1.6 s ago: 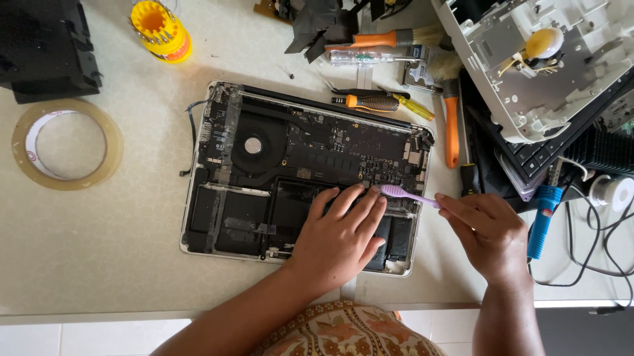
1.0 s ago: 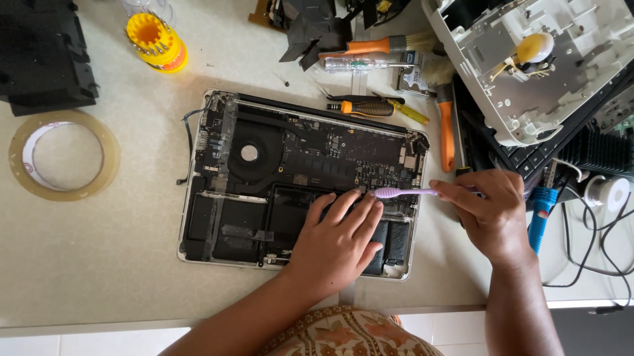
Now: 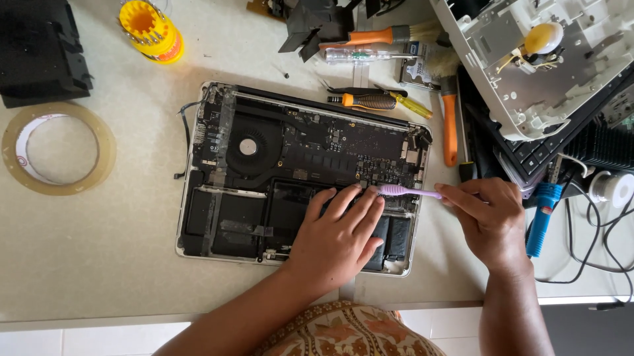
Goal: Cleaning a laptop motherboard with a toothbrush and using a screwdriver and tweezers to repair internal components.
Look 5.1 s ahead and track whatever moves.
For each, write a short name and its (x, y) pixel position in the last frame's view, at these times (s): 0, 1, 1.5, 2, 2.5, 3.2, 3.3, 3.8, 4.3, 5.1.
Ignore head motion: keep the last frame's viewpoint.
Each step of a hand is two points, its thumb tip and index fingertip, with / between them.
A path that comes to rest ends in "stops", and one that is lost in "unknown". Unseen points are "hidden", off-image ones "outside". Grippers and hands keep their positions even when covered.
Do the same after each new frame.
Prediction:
purple toothbrush: (434, 195) (434, 201) (438, 203) (438, 202) (443, 201) (435, 203) (444, 204) (444, 169) (428, 169) (435, 163)
right hand: (443, 194)/(442, 188) (442, 201)/(439, 194) (446, 204)/(445, 197) (445, 203)/(444, 195) (452, 202)/(450, 196) (446, 211)/(441, 201) (451, 211)/(451, 204) (427, 187)/(448, 165) (416, 174)/(438, 183) (416, 173)/(444, 181)

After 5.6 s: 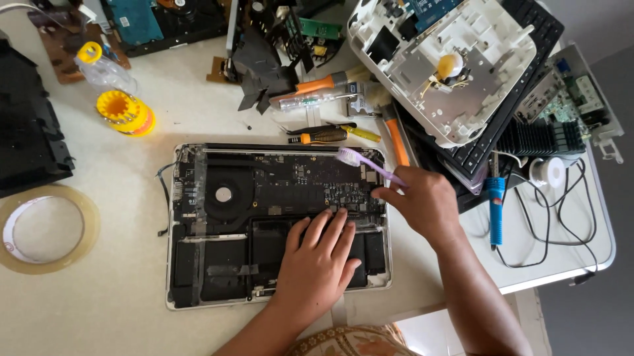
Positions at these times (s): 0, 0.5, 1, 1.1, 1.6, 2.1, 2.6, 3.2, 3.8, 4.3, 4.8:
purple toothbrush: (392, 178) (389, 191) (390, 212) (397, 211) (400, 210) (411, 205) (412, 205) (399, 190) (374, 189) (360, 160) (371, 159)
open laptop with exposed motherboard: (279, 222) (279, 222) (279, 222) (279, 222) (279, 222) (279, 222) (279, 222) (279, 222) (279, 227) (254, 222) (257, 223)
left hand: (358, 258)/(352, 224) (358, 256)/(352, 223) (359, 253)/(351, 223) (359, 253)/(352, 223) (358, 254)/(350, 224) (356, 256)/(350, 225) (359, 257)/(352, 226) (357, 257)/(351, 225) (355, 255)/(357, 207) (331, 234)/(324, 185) (308, 211)/(309, 184)
right hand: (376, 191)/(398, 192) (393, 199)/(389, 187) (392, 215)/(398, 214) (403, 217)/(405, 214) (406, 216)/(404, 209) (418, 210)/(417, 205) (422, 210)/(419, 206) (414, 195)/(406, 192) (381, 198)/(381, 185) (367, 169)/(363, 151) (382, 177)/(370, 173)

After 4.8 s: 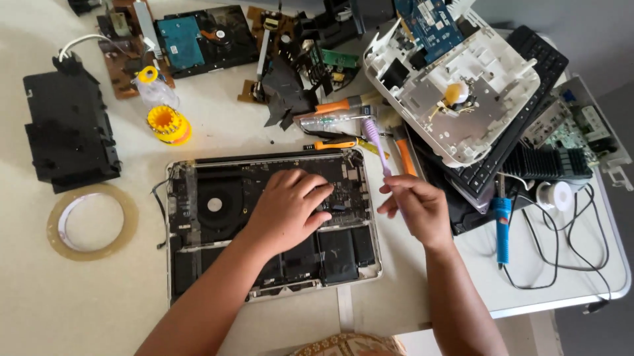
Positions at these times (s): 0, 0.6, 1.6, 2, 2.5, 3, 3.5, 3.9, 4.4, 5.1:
purple toothbrush: (386, 170) (390, 171) (395, 184) (365, 206) (358, 195) (367, 194) (373, 203) (375, 207) (387, 212) (392, 190)
left hand: (326, 215)/(329, 190) (329, 213)/(333, 187) (330, 209)/(335, 186) stops
right hand: (396, 187)/(385, 182) (383, 179)/(382, 173) (394, 190)/(387, 184) (359, 214)/(359, 202) (346, 207)/(351, 194) (352, 203)/(357, 191) (354, 221)/(364, 206) (356, 224)/(361, 207) (378, 217)/(377, 208) (383, 196)/(379, 189)

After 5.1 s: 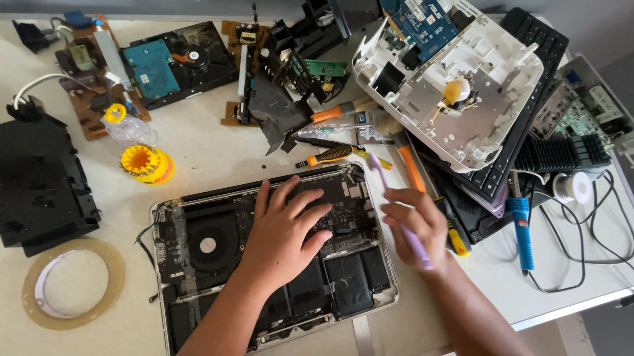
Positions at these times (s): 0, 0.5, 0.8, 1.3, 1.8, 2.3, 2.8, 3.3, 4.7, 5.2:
purple toothbrush: (394, 210) (383, 223) (376, 216) (372, 212) (375, 206) (388, 209) (388, 254) (407, 248) (387, 251) (378, 226)
right hand: (386, 218)/(380, 209) (372, 235)/(368, 222) (365, 229)/(361, 219) (361, 229)/(357, 217) (369, 222)/(362, 209) (384, 223)/(379, 216) (373, 271)/(375, 250) (400, 265)/(395, 246) (397, 283)/(389, 273) (375, 271)/(371, 249)

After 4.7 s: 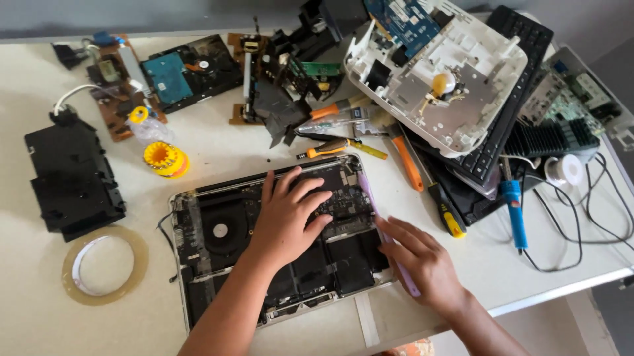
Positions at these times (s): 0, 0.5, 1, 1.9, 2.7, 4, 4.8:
purple toothbrush: (382, 232) (368, 209) (400, 195) (356, 151) stops
orange and black precision screwdriver: (325, 148) (325, 148) (325, 148) (325, 148) (355, 149) (355, 182) (347, 184)
left hand: (328, 215)/(328, 195) (329, 211)/(324, 184) (323, 212)/(321, 189) (335, 224)/(315, 180) (296, 198)/(295, 157) (205, 167)/(194, 131) (164, 165)/(153, 158)
right hand: (389, 256)/(382, 249) (365, 242)/(362, 224) (432, 220)/(417, 218) (397, 210)/(364, 199) (362, 164)/(362, 136) (355, 183)/(363, 168) (345, 184)/(351, 169)

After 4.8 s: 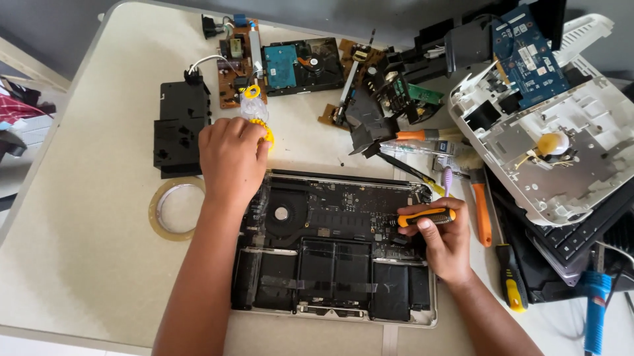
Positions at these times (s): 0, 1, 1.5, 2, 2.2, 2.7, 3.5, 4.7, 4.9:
orange and black precision screwdriver: (423, 217) (448, 211) (446, 222) (446, 224) (447, 226) (443, 235) (467, 206) (482, 209) (468, 230)
left hand: (263, 144)/(259, 135) (377, 179)/(375, 180) (397, 209)/(396, 211) (393, 204)/(392, 206) (392, 204)/(392, 207) (393, 205)/(392, 208) (422, 249)/(426, 244) (422, 247)/(423, 246) (420, 229)/(426, 230)
right hand: (424, 217)/(434, 204) (451, 211)/(462, 201) (448, 226)/(466, 220) (445, 226)/(464, 223) (443, 230)/(465, 226) (432, 242)/(459, 240) (467, 210)/(488, 191) (488, 203)/(494, 198) (458, 208)/(453, 194)

